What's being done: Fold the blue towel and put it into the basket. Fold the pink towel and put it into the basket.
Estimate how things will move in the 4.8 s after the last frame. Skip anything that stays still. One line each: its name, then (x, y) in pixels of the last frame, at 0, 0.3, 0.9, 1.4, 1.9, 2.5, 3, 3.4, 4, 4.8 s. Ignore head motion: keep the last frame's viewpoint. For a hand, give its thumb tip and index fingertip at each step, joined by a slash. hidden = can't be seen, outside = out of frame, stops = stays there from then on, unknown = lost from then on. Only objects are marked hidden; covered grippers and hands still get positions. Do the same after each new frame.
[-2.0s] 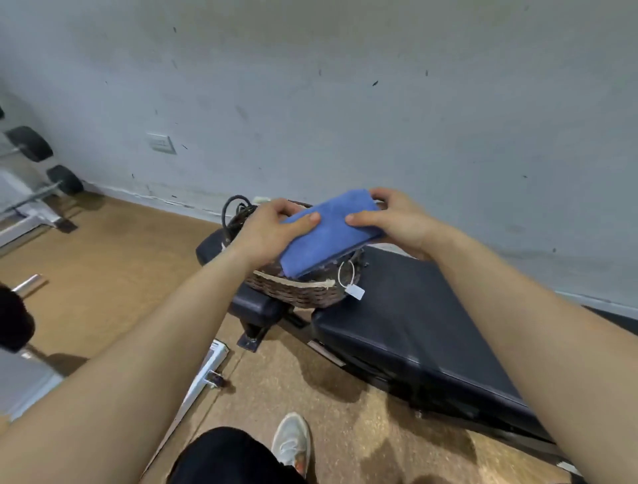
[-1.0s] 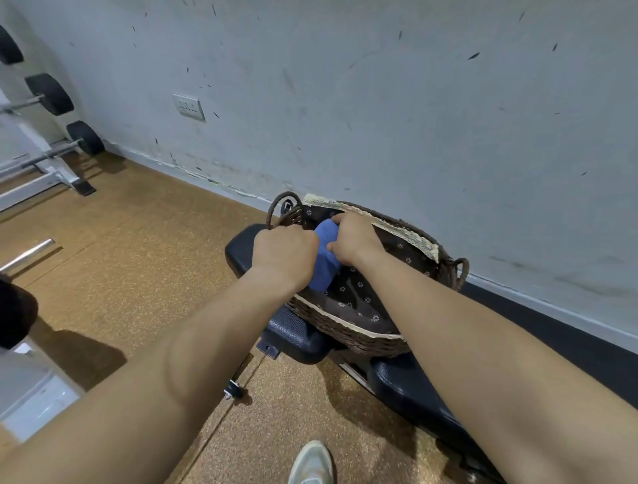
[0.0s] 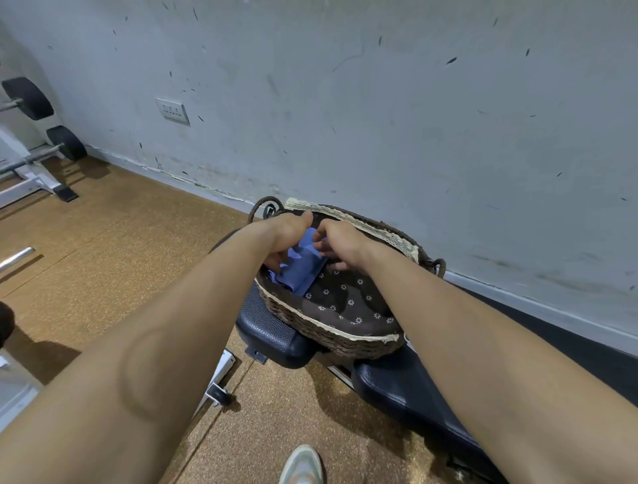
left hand: (312, 212)/(299, 241) (309, 218)/(300, 248) (406, 298)/(373, 299) outside outside outside unknown
right hand: (318, 233)/(313, 240) (332, 232)/(324, 241) (571, 308)/(548, 256) outside outside outside unknown

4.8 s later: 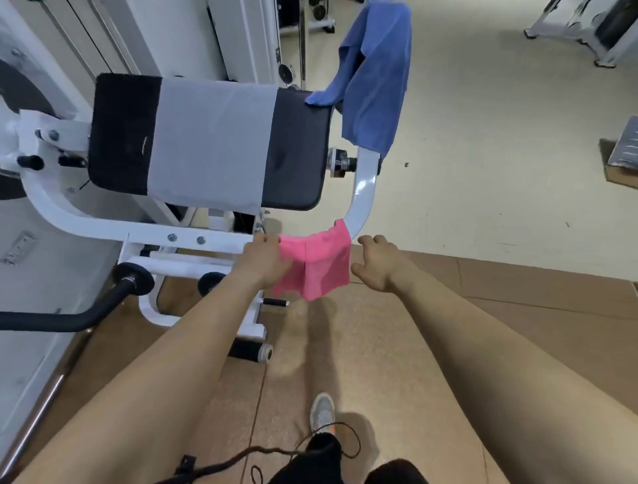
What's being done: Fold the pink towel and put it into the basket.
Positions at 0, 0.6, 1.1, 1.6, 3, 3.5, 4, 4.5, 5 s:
pink towel: (313, 261) (307, 266) (311, 258) (287, 260) outside outside outside outside outside
left hand: (283, 259)/(279, 242) (286, 236)/(289, 240) (282, 226)/(270, 213) (274, 238)/(270, 242) unknown
right hand: (356, 263)/(363, 245) (338, 225)/(331, 224) (303, 203)/(293, 209) (285, 208)/(292, 211) outside outside unknown

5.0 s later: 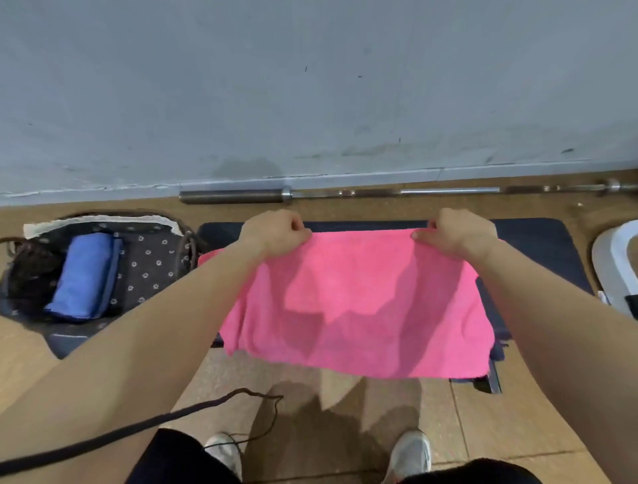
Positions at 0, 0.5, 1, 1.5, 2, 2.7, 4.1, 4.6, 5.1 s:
pink towel: (354, 302) (354, 283) (360, 292) (353, 288) (348, 293) (390, 284) (381, 306) (392, 311) (407, 291)
left hand: (312, 229)/(300, 238) (316, 214)/(309, 206) (268, 248)/(249, 228) (291, 241)/(274, 219) (450, 237)/(464, 233) (467, 214)/(477, 214) (249, 338)/(250, 339) (271, 292)/(278, 284) (261, 237)/(261, 233)
right hand: (413, 233)/(436, 244) (411, 225)/(421, 219) (327, 295)/(332, 262) (325, 290)/(332, 256) (479, 295)/(477, 287) (513, 279)/(516, 274) (267, 351)/(262, 328) (295, 324)/(288, 323) (336, 323)/(341, 314)

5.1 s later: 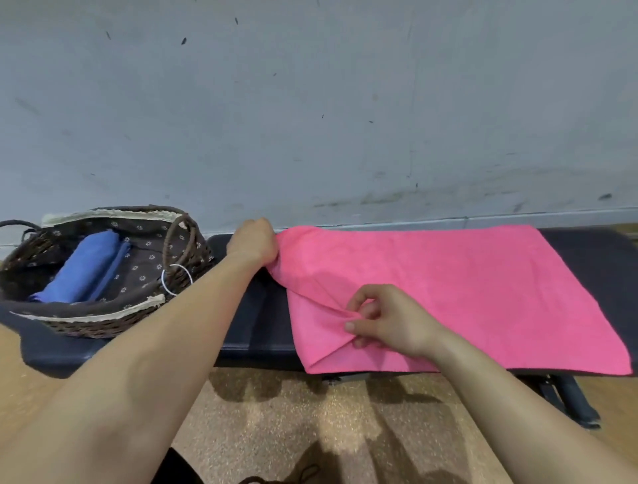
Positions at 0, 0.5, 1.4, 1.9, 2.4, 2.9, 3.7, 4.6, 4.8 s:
pink towel: (444, 297) (458, 294) (504, 307) (518, 313) (528, 323) (532, 323) (550, 330) (463, 356) (414, 344)
left hand: (265, 239)/(267, 239) (392, 189)/(413, 182) (539, 230)/(528, 214) (549, 258)/(552, 225) (554, 259)/(550, 253) (560, 253)/(564, 248) (585, 254)/(576, 247) (361, 284)/(321, 263) (334, 250)/(320, 242)
right hand: (346, 329)/(353, 316) (550, 291)/(544, 297) (624, 310)/(621, 303) (564, 250)/(554, 248) (549, 264)/(561, 261) (571, 254)/(556, 263) (592, 257)/(569, 253) (605, 235)/(620, 238) (558, 221)/(566, 223)

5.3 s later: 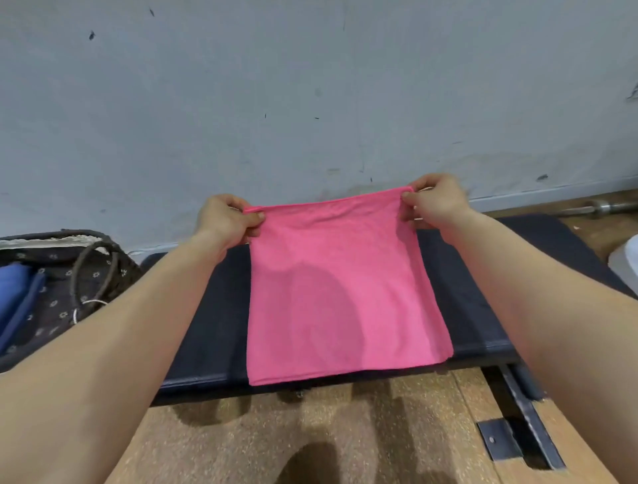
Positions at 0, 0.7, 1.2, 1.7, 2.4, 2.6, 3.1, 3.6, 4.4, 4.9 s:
pink towel: (341, 289) (342, 309) (345, 321) (341, 319) (340, 312) (341, 312) (335, 316) (324, 310) (363, 315) (363, 309)
left hand: (264, 216)/(251, 209) (254, 319)/(250, 313) (252, 367)/(250, 359) (301, 314)/(300, 293) (303, 305)/(287, 269) (301, 302)/(288, 269) (264, 310)/(248, 316) (263, 268)/(252, 254) (373, 274)/(370, 252) (416, 296)/(410, 270)
right hand: (406, 198)/(409, 195) (441, 275)/(431, 277) (442, 327)/(429, 318) (381, 304)/(372, 287) (378, 301)/(387, 263) (379, 299)/(387, 263) (354, 341)/(344, 313) (332, 343)/(323, 312) (393, 318)/(399, 292) (439, 291)/(420, 278)

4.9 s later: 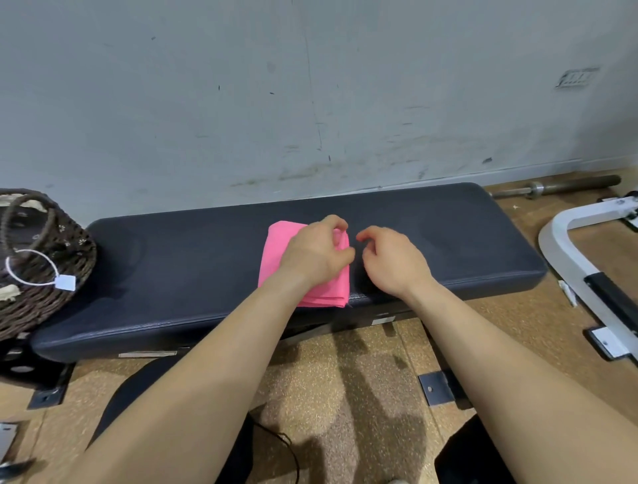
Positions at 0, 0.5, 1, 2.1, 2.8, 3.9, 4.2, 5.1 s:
pink towel: (303, 264) (303, 265) (304, 283) (296, 256) (293, 272) (300, 276) (302, 272) (206, 244)
left hand: (350, 250)/(347, 228) (288, 253)/(290, 229) (285, 269)/(259, 261) (259, 257)/(256, 243) (264, 264)/(261, 278) (290, 238)/(281, 213) (289, 233)/(283, 215) (180, 247)/(183, 233)
right hand: (371, 245)/(357, 236) (315, 261)/(328, 226) (312, 269)/(332, 244) (339, 251)/(334, 238) (313, 261)/(315, 246) (313, 238)/(326, 217) (314, 233)/(322, 211) (237, 236)/(234, 228)

